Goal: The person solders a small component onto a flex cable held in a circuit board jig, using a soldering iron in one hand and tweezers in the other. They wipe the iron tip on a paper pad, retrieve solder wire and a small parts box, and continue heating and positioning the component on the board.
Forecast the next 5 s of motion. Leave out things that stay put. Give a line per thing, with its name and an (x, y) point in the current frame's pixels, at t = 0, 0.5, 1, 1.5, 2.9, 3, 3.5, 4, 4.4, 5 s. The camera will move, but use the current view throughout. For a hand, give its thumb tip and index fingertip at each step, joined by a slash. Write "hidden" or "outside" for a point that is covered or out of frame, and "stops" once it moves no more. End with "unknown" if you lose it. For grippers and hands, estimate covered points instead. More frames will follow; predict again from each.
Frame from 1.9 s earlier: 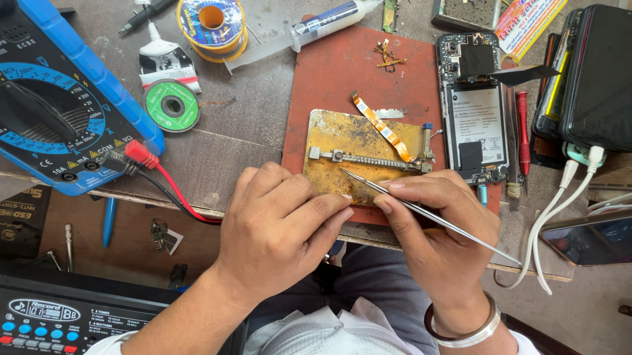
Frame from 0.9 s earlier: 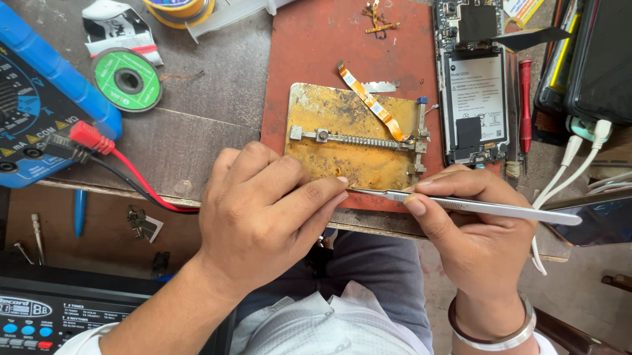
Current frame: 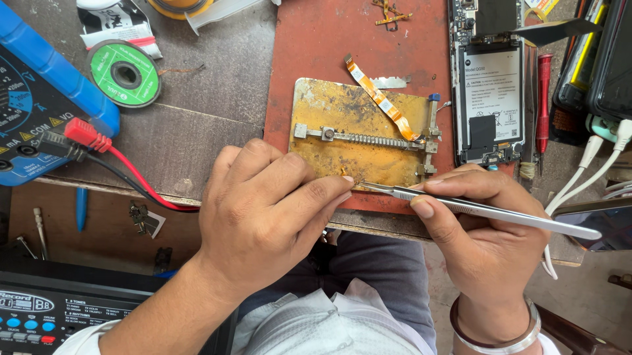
silver metal tweezers: (478, 209) (469, 233) (468, 228) (473, 225) (481, 197) (481, 197) (482, 199) (485, 204) (484, 206) (489, 202)
left hand: (342, 197)/(345, 183) (338, 197)/(344, 183) (338, 198)/(343, 184) (337, 199)/(346, 184) (332, 198)/(344, 186) (330, 198)/(342, 185) (332, 197)/(341, 187) (329, 206)/(331, 195) (328, 206)/(334, 197) (332, 205)/(336, 198)
right hand: (419, 199)/(436, 193) (414, 212)/(435, 201) (408, 208)/(430, 197) (412, 208)/(434, 196) (412, 191)/(427, 183) (411, 192)/(427, 181) (414, 190)/(429, 182) (409, 192)/(427, 184) (407, 192)/(425, 184) (434, 191)/(465, 178)

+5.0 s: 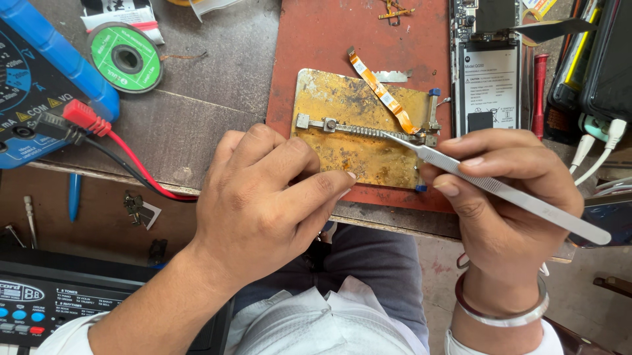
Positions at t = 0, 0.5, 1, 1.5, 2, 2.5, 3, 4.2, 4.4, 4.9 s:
silver metal tweezers: (494, 186) (512, 187) (495, 164) (489, 160) (490, 164) (493, 167) (495, 168) (505, 164) (502, 166) (499, 167)
right hand: (440, 177)/(471, 164) (436, 181)/(495, 144) (429, 172)/(544, 86) (422, 174)/(501, 92) (424, 173)/(490, 107) (426, 175)/(490, 125) (424, 178)/(487, 128) (432, 172)/(502, 124) (428, 174)/(497, 131) (427, 175)/(490, 133)

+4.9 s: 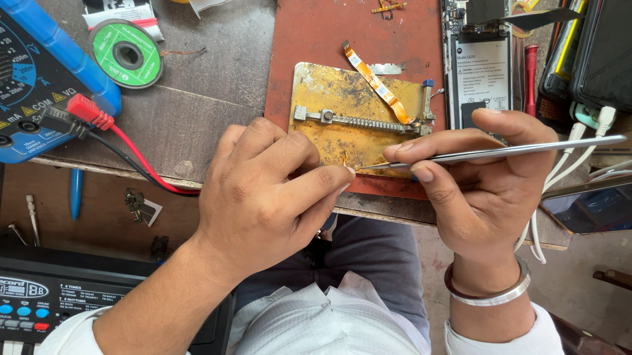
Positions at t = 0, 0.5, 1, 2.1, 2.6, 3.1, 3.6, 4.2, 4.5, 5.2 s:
silver metal tweezers: (493, 153) (496, 154) (506, 167) (277, 143) (262, 126) (262, 140) (256, 196) (275, 221) (281, 221) (288, 217)
soldering iron with dark gray handle: hidden hidden hidden outside (631, 104) (522, 233) (474, 208) (448, 208) (450, 212) (452, 212)
left hand: (337, 184)/(343, 177) (337, 183)/(342, 176) (337, 178)/(340, 170) (309, 160)/(302, 142) (306, 146)/(296, 121) (307, 154)/(297, 137) (314, 190)/(287, 174) (324, 205)/(290, 193) (326, 209)/(294, 197) (331, 211)/(289, 196)
right hand: (424, 164)/(484, 120) (421, 163)/(484, 119) (449, 168)/(503, 128) outside (620, 72)/outside (500, 217)/(504, 147) (428, 182)/(448, 143) (419, 213)/(464, 177) (423, 221)/(466, 182) (427, 223)/(469, 184)

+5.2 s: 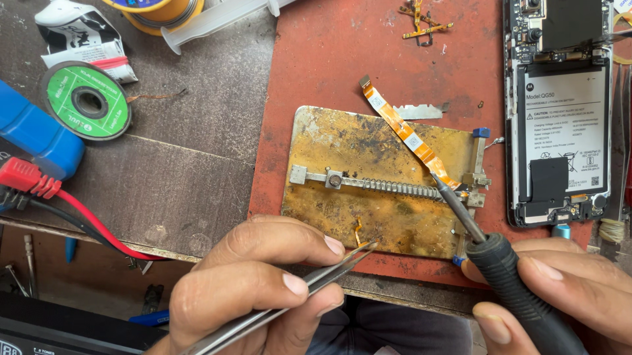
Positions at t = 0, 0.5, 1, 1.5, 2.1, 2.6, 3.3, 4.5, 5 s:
soldering iron with dark gray handle: (513, 291) (514, 290) (516, 290) (518, 289) (504, 326) (504, 320) (502, 320) stops
left hand: (339, 295)/(277, 282) (338, 292)/(282, 281) (338, 298)/(277, 286) (340, 297)/(279, 285) (343, 290)/(291, 277) (340, 287)/(287, 274) (343, 286)/(291, 273) (342, 291)/(294, 283) (343, 288)/(290, 283)
right hand: (476, 297)/(542, 256) (478, 297)/(544, 253) (480, 297)/(547, 258) (485, 302)/(548, 259) (464, 310)/(491, 275) (473, 313)/(523, 281) (492, 311)/(491, 295) (473, 329)/(516, 286) (466, 328)/(516, 281)

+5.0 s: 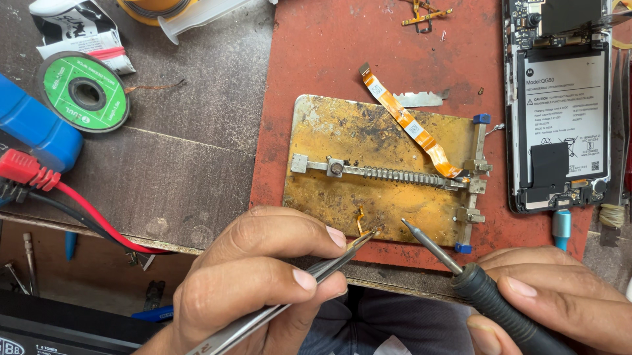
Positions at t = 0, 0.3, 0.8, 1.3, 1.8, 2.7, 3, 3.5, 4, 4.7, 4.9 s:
silver metal tweezers: (274, 308) (274, 308) (275, 308) (278, 307) (282, 309) (285, 308) (284, 308) (280, 308) (281, 312) (286, 312) (286, 312)
soldering iron with dark gray handle: (496, 308) (495, 307) (491, 306) (483, 313) (480, 314) (477, 315) (476, 317) (493, 312) (489, 311) (481, 321) (478, 319)
left hand: (342, 277)/(290, 272) (345, 274)/(292, 274) (345, 274)/(294, 274) (350, 277)/(301, 273) (349, 282)/(290, 276) (355, 279)/(285, 276) (351, 277)/(285, 279) (349, 281)/(283, 278) (352, 278)/(295, 276) (352, 281)/(299, 281) (356, 280)/(299, 278)
right hand: (466, 317)/(514, 269) (457, 312)/(509, 263) (464, 305)/(513, 269) (458, 303)/(503, 273) (453, 304)/(494, 273) (448, 310)/(491, 275) (448, 311)/(489, 273) (460, 318)/(503, 283) (453, 298)/(501, 274) (447, 315)/(488, 277) (446, 310)/(485, 276)

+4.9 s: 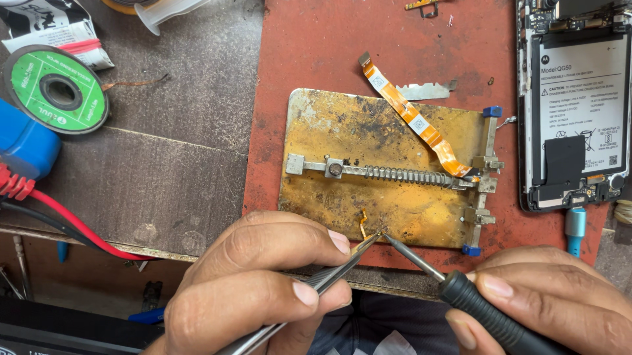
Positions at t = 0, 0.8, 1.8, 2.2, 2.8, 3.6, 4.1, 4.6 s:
silver metal tweezers: (284, 317) (286, 317) (291, 317) (291, 316) (288, 319) (288, 320) (142, 286) (362, 170)
soldering iron with dark gray handle: (486, 315) (484, 312) (485, 315) (484, 315) (490, 316) (496, 318) (583, 341) (582, 257)
left hand: (358, 279)/(297, 282) (359, 278)/(297, 281) (356, 280)/(301, 286) (354, 281)/(294, 288) (357, 287)/(296, 288) (352, 289)/(283, 296) (260, 284)/(217, 245) (335, 213)/(363, 185)
right hand: (452, 305)/(494, 271) (448, 300)/(493, 269) (450, 309)/(493, 272) (452, 309)/(492, 272) (453, 310)/(498, 273) (460, 318)/(499, 277) (486, 270)/(538, 248) (486, 202)/(506, 177)

